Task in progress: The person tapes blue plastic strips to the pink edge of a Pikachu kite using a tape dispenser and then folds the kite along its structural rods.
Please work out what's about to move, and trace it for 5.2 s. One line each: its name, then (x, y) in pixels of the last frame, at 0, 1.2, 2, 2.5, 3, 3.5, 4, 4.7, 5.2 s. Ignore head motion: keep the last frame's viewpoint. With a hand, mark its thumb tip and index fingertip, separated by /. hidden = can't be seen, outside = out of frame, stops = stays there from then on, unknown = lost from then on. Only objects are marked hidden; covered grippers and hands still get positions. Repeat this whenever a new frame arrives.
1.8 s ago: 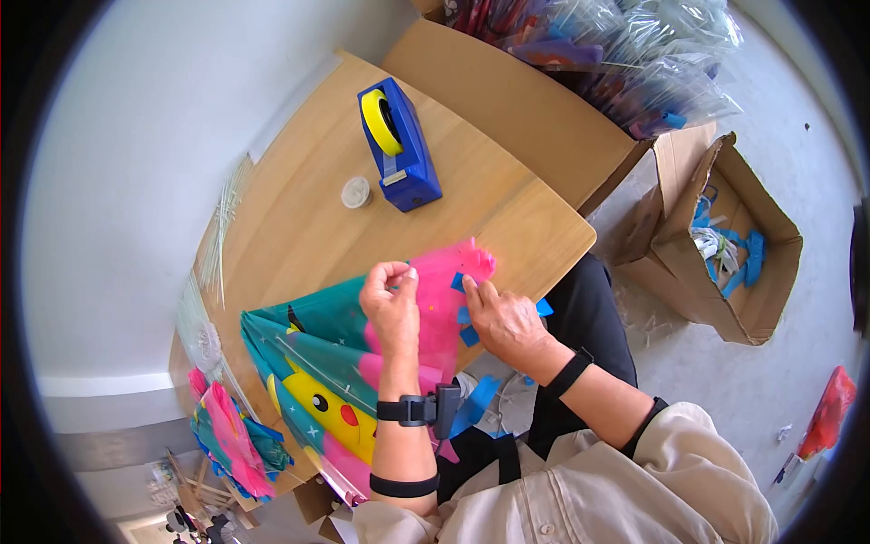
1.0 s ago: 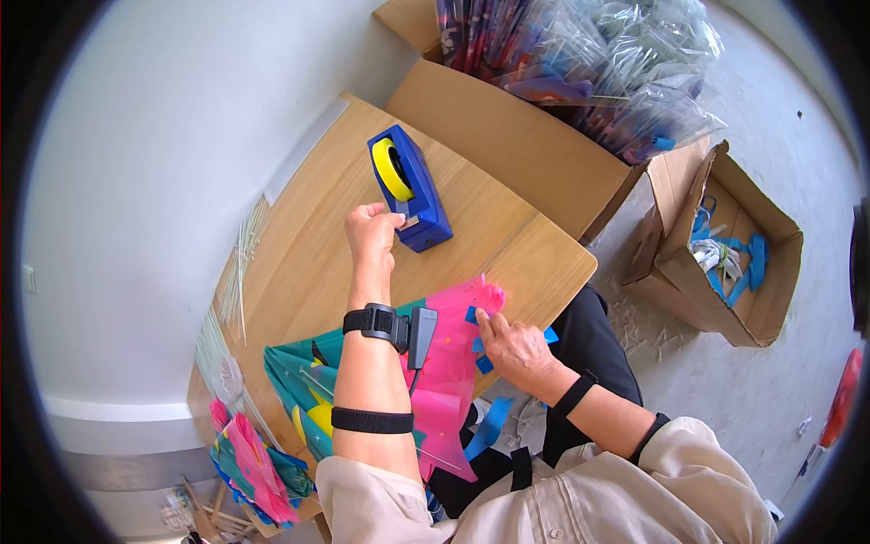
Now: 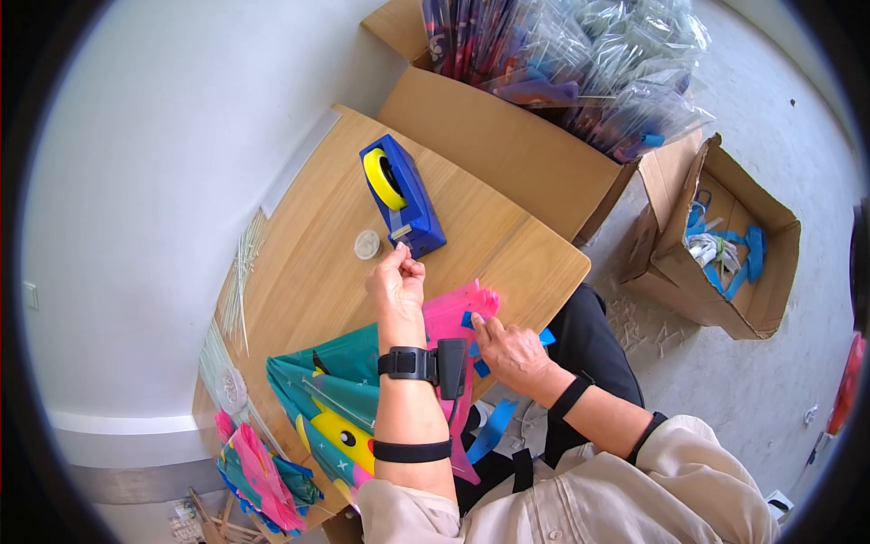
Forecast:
pink and teal Pikachu kite: (364, 392) (364, 392) (364, 392) (364, 392) (364, 400) (369, 407) (382, 395) (374, 390) (374, 390)
bunch of blue plastic strips: (474, 340) (477, 344) (478, 345) (481, 342) (512, 372) (533, 361) (559, 353) (497, 350) (480, 318)
left hand: (401, 244)/(397, 247) (464, 303)/(472, 292) (467, 309)/(468, 290) (424, 300)/(413, 278) (432, 384)/(439, 354) (430, 396)/(432, 380) (412, 482)/(415, 478) (468, 344)/(456, 327) (465, 308)/(453, 298)
right hand: (493, 348)/(480, 314) (492, 348)/(479, 314) (491, 345)/(482, 313) (500, 356)/(486, 329) (500, 386)/(487, 372) (521, 353)/(512, 358) (554, 318)/(545, 336) (505, 335)/(502, 336) (494, 330)/(481, 318)

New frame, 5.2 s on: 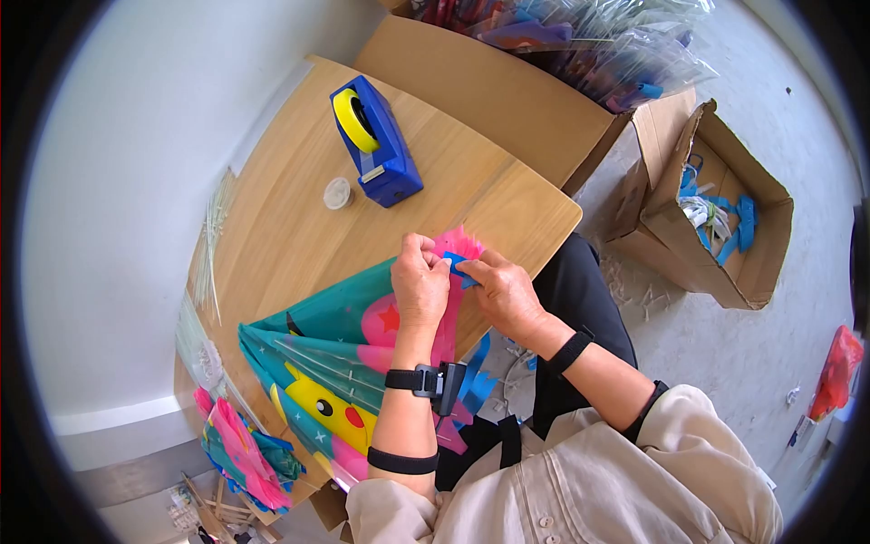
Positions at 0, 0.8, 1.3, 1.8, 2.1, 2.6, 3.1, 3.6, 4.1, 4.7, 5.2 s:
left hand: (445, 259)/(431, 247) (442, 256)/(423, 244) (395, 242)/(384, 232) (358, 169)/(338, 158) (358, 167)/(341, 162) (374, 190)/(365, 192) (417, 220)/(407, 204) (443, 244)/(458, 234) (449, 246)/(455, 233) stops

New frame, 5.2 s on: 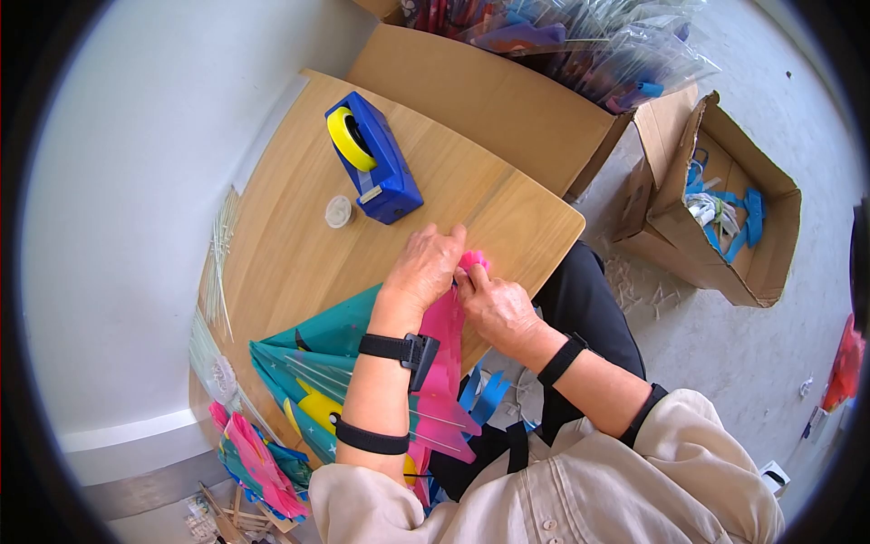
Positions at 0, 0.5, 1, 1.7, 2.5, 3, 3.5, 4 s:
bunch of blue plastic strips: hidden (460, 281) (490, 318) (479, 343) (444, 277) (444, 300) (469, 320) (482, 319)
left hand: (445, 263)/(451, 245) (401, 259)/(397, 240) (409, 332)/(412, 297) (464, 350)/(456, 346) (336, 246)/(336, 220) (440, 299)/(437, 309) (465, 322)/(456, 334) (480, 324)/(471, 340)
right hand: (474, 303)/(462, 273) (485, 298)/(467, 264) (494, 303)/(486, 312) (470, 370)/(469, 368) (457, 291)/(455, 310) (459, 309)/(455, 327) (481, 327)/(476, 344) (485, 346)/(483, 350)

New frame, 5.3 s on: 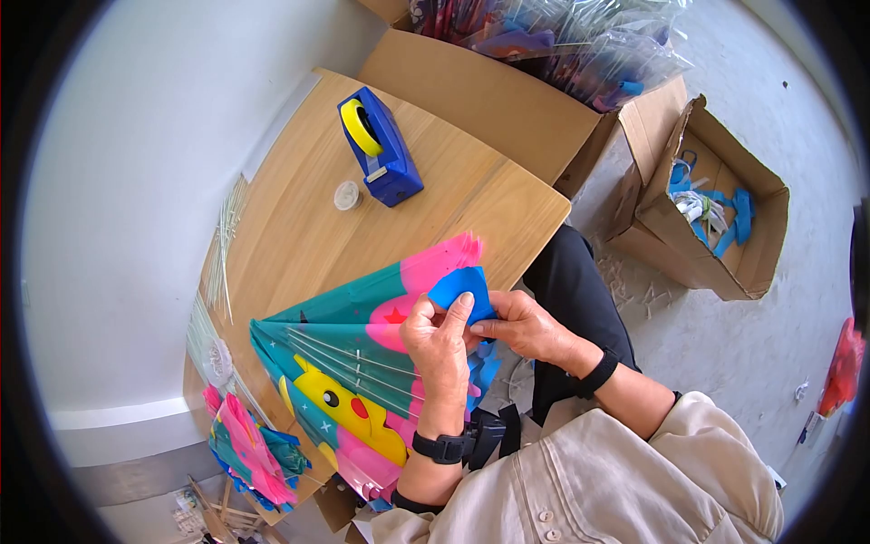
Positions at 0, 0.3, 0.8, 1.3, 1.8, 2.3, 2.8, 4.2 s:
bunch of blue plastic strips: (464, 294) (465, 295) (461, 300) (469, 294) (469, 299) (471, 293) (472, 296) (485, 286)
right hand: (470, 324)/(460, 318) (472, 328)/(464, 328) (478, 315)/(465, 329) (479, 313)/(470, 327) (476, 318)/(469, 335) (483, 306)/(474, 323) (485, 304)/(475, 313) (490, 296)/(483, 303)

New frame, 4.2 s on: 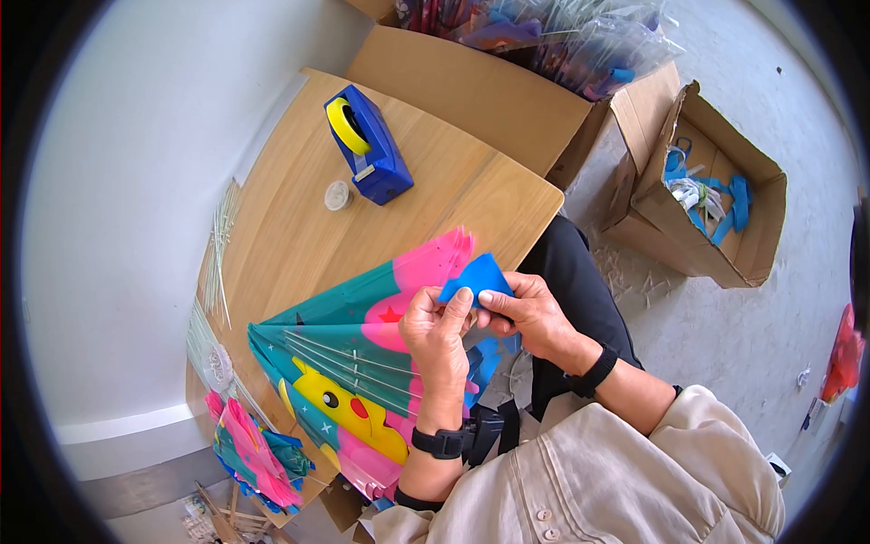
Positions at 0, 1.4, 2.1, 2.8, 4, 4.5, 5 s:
bunch of blue plastic strips: (477, 283) (456, 286) (450, 274) stops
left hand: (462, 289)/(458, 300) (428, 270)/(429, 279) (434, 265)/(429, 270) (440, 265)/(428, 270) (381, 243)/(380, 244) (352, 169)/(340, 162) (350, 162)/(338, 159)
right hand: (483, 293)/(475, 300) (475, 296)/(460, 285) (477, 287)/(460, 270) (471, 289)/(451, 263) stops

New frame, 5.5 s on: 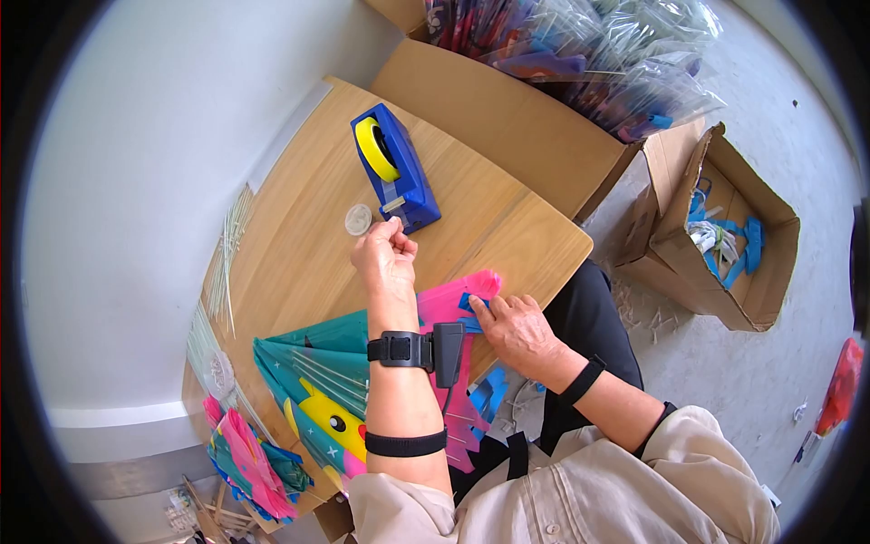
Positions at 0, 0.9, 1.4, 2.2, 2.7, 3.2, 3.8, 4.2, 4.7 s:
pink and teal Pikachu kite: (359, 379) (359, 379) (359, 379) (359, 379) (359, 379) (359, 379) (369, 407) (365, 408) (368, 392)
bunch of blue plastic strips: (470, 313) (471, 313) (471, 315) (471, 316) (478, 316) (477, 373) (501, 407) (464, 394) (462, 387)
left hand: (390, 218)/(388, 220) (448, 284)/(449, 257) (455, 290)/(467, 271) (460, 292)/(456, 267) (430, 287)/(415, 260) (410, 349)/(413, 298) (408, 428)/(394, 412) (368, 466)/(331, 464) (342, 482)/(321, 482)
right hand: (494, 328)/(477, 297) (495, 327)/(478, 298) (494, 329)/(478, 299) (495, 328)/(480, 298) (509, 330)/(489, 313) (505, 389)/(488, 378) (509, 417)/(504, 413) (466, 403)/(468, 408) (466, 398)/(471, 404)

